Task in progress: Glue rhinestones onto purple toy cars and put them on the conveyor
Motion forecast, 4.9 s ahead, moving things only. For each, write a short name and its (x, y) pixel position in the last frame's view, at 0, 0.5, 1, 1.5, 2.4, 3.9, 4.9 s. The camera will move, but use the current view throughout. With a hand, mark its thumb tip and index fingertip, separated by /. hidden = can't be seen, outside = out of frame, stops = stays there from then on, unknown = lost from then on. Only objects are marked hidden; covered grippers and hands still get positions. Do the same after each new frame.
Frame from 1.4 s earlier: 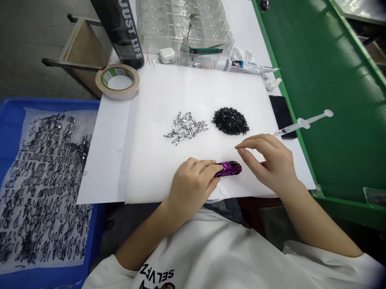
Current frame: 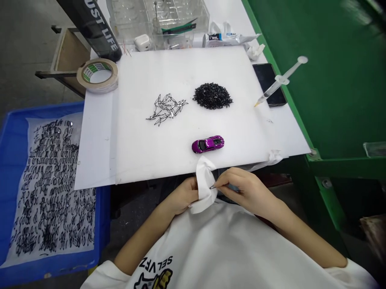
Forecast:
white wiping cloth: (204, 185) (206, 181) (204, 176) (204, 165) stops
small black-edged clear window piece: (213, 186) (214, 186) (255, 166) (217, 136) (207, 134) hidden hidden
left hand: (216, 194)/(213, 191) (218, 189)/(213, 185) (198, 190)/(200, 191) (198, 148)/(203, 135) (196, 140)/(201, 138) (200, 148)/(202, 136) (197, 150)/(200, 136)
right hand: (221, 187)/(216, 189) (218, 186)/(216, 188) (258, 168)/(257, 167) (224, 137)/(221, 137) (224, 124)/(214, 125) (213, 145)/(207, 129) (213, 147)/(209, 132)

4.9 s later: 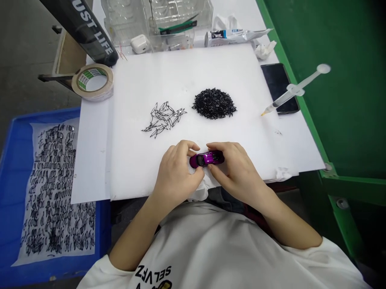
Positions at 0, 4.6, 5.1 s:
purple toy car: hidden (279, 17) (285, 48)
right hand: (213, 164)/(208, 148) (274, 24)/(284, 15) (284, 33)/(300, 23)

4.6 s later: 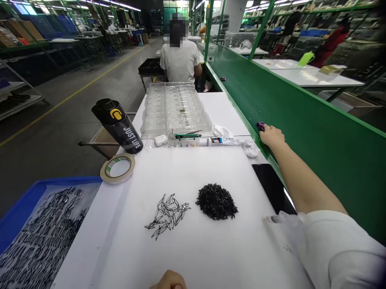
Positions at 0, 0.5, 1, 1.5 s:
purple toy car: (261, 127) (272, 146) (255, 185) (214, 277)
right hand: (259, 132)/(264, 128) (268, 140)/(277, 135) unknown

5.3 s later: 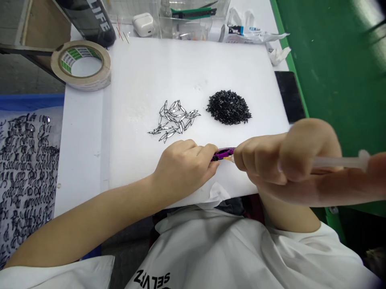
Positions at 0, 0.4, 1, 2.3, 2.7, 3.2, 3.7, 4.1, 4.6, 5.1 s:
purple toy car: (222, 154) (224, 154) (224, 154) (225, 154) (224, 154) (223, 153) (222, 163) stops
clear glue syringe: (296, 161) (330, 107) stops
white wiping cloth: (214, 195) (214, 195) (214, 195) (214, 195) (214, 195) (214, 195) (214, 195) (214, 195) (207, 213) (219, 208)
small black-edged clear window piece: hidden hidden hidden hidden hidden hidden (194, 113) (192, 113) (229, 233) (227, 214)
tiny black rhinestone piece: hidden hidden (246, 122) (219, 158) (217, 159) hidden hidden hidden hidden hidden
left hand: (216, 159)/(211, 153) (214, 158)/(213, 153) (213, 158)/(212, 152) (214, 158)/(211, 154) (213, 158)/(210, 153) (213, 160)/(211, 153) (215, 235)/(212, 205) (184, 208)/(178, 196) (193, 210)/(196, 218) (235, 223)/(225, 214)

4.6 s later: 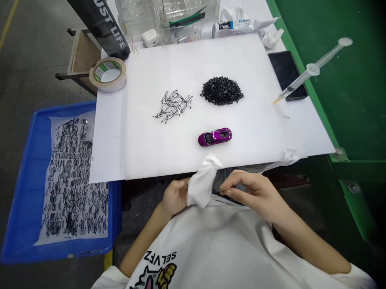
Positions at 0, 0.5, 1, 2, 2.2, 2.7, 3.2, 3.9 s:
white wiping cloth: (203, 181) (212, 176) (213, 176) (209, 168) stops
small black-edged clear window piece: (217, 191) (220, 182) (221, 184) (216, 136) (215, 136) (214, 136) (214, 137) hidden
left hand: (191, 181)/(196, 191) (226, 188)/(220, 185) (227, 188)/(220, 185) (201, 148)/(203, 130) (206, 141)/(211, 129) (205, 140)/(208, 139) (204, 143)/(212, 142) (206, 148)/(210, 138)
right hand: (227, 192)/(223, 192) (226, 184)/(222, 183) (228, 181)/(227, 184) (223, 135)/(220, 136) (222, 135)/(220, 135) (229, 128)/(218, 129) (230, 129)/(217, 132) (228, 143)/(221, 134)

